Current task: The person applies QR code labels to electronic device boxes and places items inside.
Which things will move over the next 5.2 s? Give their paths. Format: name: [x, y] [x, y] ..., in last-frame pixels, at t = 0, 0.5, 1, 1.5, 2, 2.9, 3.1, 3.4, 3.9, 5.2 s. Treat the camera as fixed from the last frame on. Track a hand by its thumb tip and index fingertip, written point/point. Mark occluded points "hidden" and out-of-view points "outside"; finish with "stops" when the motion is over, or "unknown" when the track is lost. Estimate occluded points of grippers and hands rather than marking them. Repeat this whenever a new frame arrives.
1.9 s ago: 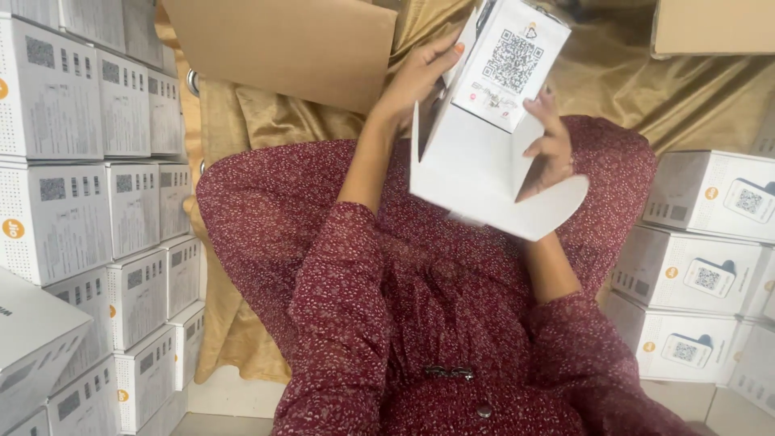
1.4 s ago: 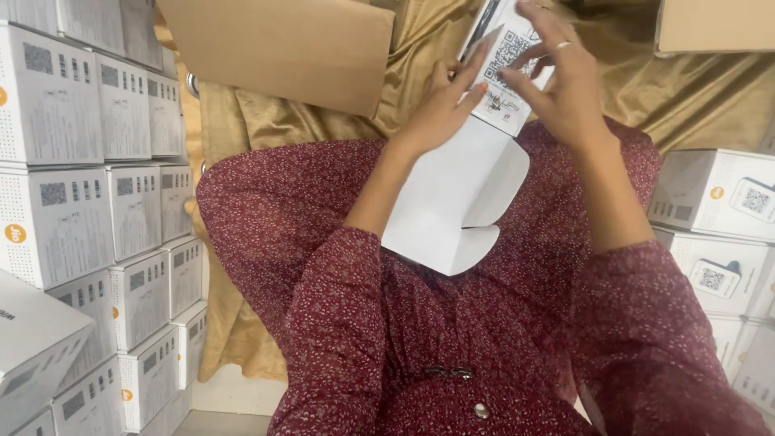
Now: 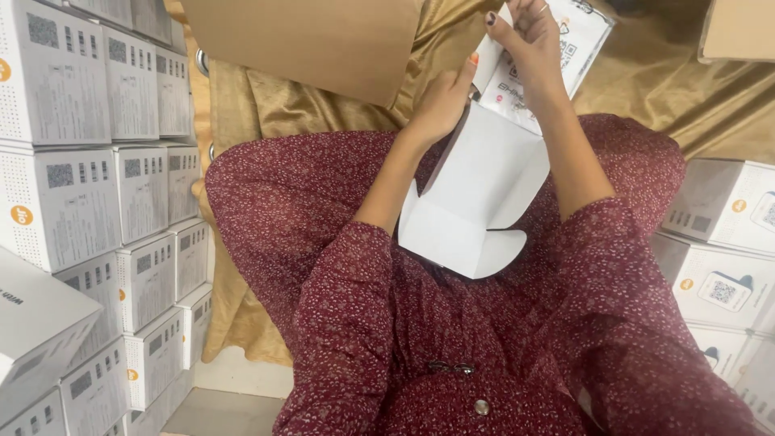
white JioVoiceBox cardboard box: [503, 121] [500, 119] [496, 131] [502, 138] [509, 148] [547, 81] [549, 81] [552, 78] [550, 75] [557, 84]
white QR code card: [563, 58] [560, 51] [531, 75] [542, 78] [549, 84] hidden hidden hidden hidden hidden
left hand: [477, 57]/[475, 91] [450, 52]/[468, 73] [449, 81]/[397, 52] [436, 146]/[460, 91] [432, 127]/[444, 124] [521, 75]/[488, 14] [512, 75]/[487, 15] [514, 68]/[502, 20] [510, 73]/[503, 27] [492, 114]/[493, 104]
right hand: [493, 17]/[504, 16] [481, 36]/[492, 8] [556, 37]/[560, 12] [571, 136]/[548, 107] [565, 191]/[564, 180] [551, 101]/[590, 86] [550, 100]/[574, 88] [553, 98]/[579, 84] [550, 98]/[586, 71] [559, 115]/[572, 81]

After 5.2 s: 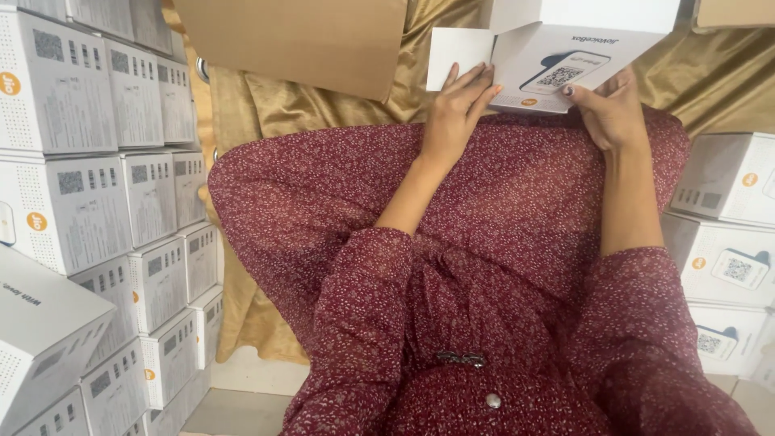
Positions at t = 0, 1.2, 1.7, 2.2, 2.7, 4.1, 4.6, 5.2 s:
white JioVoiceBox cardboard box: [563, 55] [553, 52] [539, 49] [543, 45] [538, 41] [529, 44] [525, 40] [507, 121]
left hand: [496, 91]/[497, 80] [535, 54]/outside [520, 39]/outside [518, 21]/outside [531, 29]/outside [519, 11]/outside outside [359, 43]/[493, 72]
right hand: [566, 87]/[579, 50] [549, 83]/[572, 49] outside outside outside outside outside/[554, 2] [536, 147]/[553, 94]

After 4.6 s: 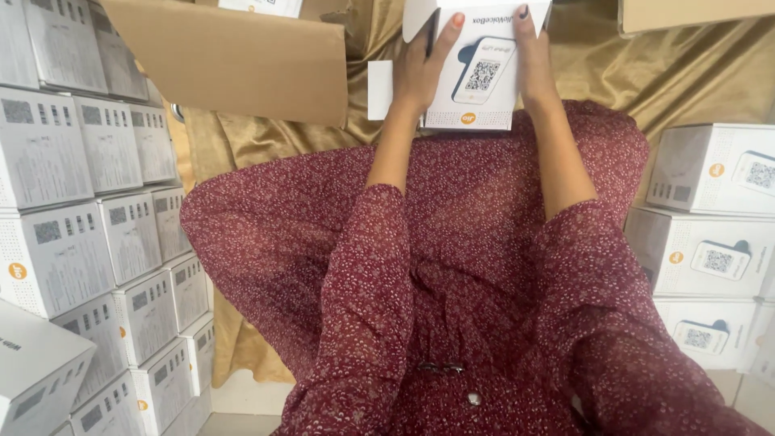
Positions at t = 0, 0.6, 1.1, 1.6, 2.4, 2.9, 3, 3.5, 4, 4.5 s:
white JioVoiceBox cardboard box: [475, 63] [459, 140] [447, 139] [448, 132] [442, 145] [452, 128] [453, 128] [449, 137] [445, 135] [436, 114]
white QR code card: hidden [477, 67] [466, 61] [469, 63] [469, 63] [599, 42] [570, 51] [537, 50] [555, 41] hidden
plastic-wrapped QR speaker device: hidden hidden hidden hidden hidden [470, 54] [471, 55] [475, 61] [479, 40] [531, 70]
left hand: [458, 28]/[446, 23] [309, 83]/[437, 98] [421, 75]/[402, 51] [414, 68]/[389, 26] [426, 51]/[419, 39] [449, 43]/[430, 22] [452, 34]/[432, 26] [464, 27]/outside [440, 5]/[452, 20] [422, 25]/[391, 13]
right hand: [523, 16]/[499, 26] [488, 162]/[498, 113] [497, 56]/[513, 33] [486, 43]/[517, 9] [486, 54]/[506, 34] [609, 48]/[647, 12] [599, 47]/[640, 4] [520, 67]/[510, 68] [580, 24]/[551, 18] [540, 58]/[526, 39]

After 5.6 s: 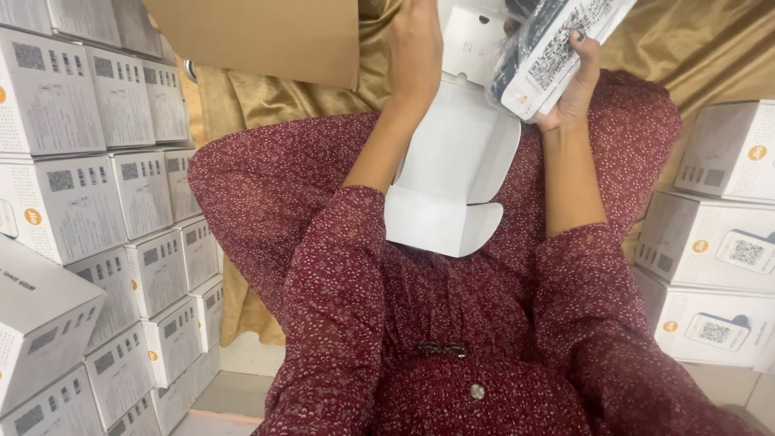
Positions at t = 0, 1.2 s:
left hand: [429, 1]/outside [466, 37]/[441, 8]

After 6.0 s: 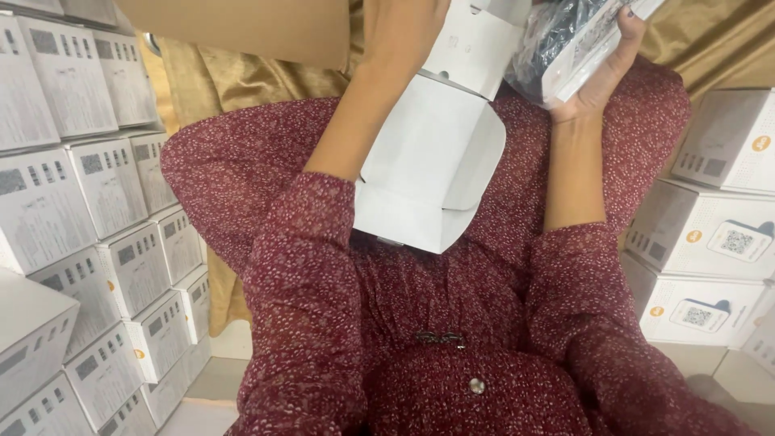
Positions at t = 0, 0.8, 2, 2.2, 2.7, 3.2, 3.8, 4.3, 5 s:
white JioVoiceBox cardboard box: hidden [439, 96] [455, 104] [455, 104] [455, 102] [465, 105] [450, 119] [445, 128] [446, 111]
white QR code card: hidden hidden outside [590, 1] outside outside outside outside outside
plastic-wrapped QR speaker device: [581, 39] [567, 42] [490, 12] outside [488, 6] [495, 22] [483, 45] [469, 48] [455, 36]
right hand: [624, 19]/outside [608, 19]/outside outside outside outside [546, 10]/outside outside outside [449, 6]/outside

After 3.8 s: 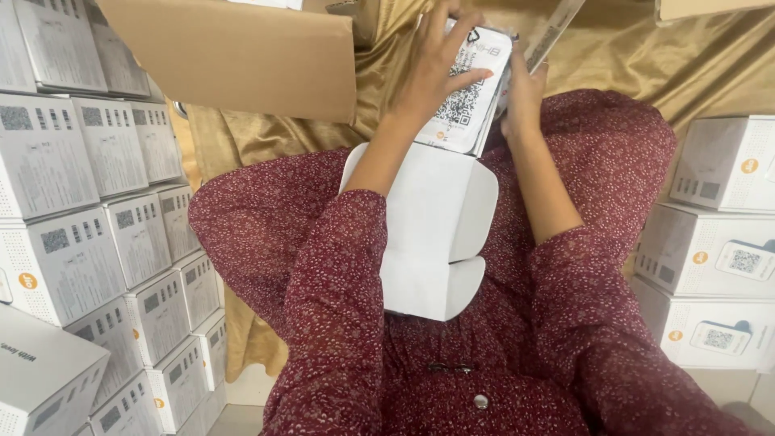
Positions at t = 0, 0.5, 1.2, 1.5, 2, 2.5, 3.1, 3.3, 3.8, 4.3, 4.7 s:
white JioVoiceBox cardboard box: [442, 155] [437, 162] [437, 148] [438, 143] [441, 146] [444, 155] [473, 92] [466, 94] [465, 84] [467, 73] [476, 74]
white QR code card: [551, 34] [526, 39] [485, 32] [458, 64] [454, 75] [457, 86] hidden hidden hidden hidden hidden
plastic-wrapped QR speaker device: [464, 91] [453, 94] [440, 85] hidden hidden hidden hidden hidden hidden hidden hidden
left hand: [490, 74]/[479, 22] [462, 68]/[462, 30] [420, 12]/[432, 17] [431, 68]/[424, 18] [424, 86]/[431, 31] [386, 113]/[430, 98] [420, 143]/[417, 91] [440, 135]/[409, 64] [444, 112]/[396, 38] [457, 113]/[398, 41] [465, 122]/[401, 42]
right hand: [519, 45]/[528, 44] [486, 43]/[525, 31] [433, 61]/[540, 10] [441, 106]/[505, 51] [470, 120]/[499, 83] [511, 107]/[485, 79] [514, 125]/[500, 123] [510, 130]/[485, 109] [472, 103]/[497, 76] [477, 97]/[515, 42] [492, 104]/[496, 67]

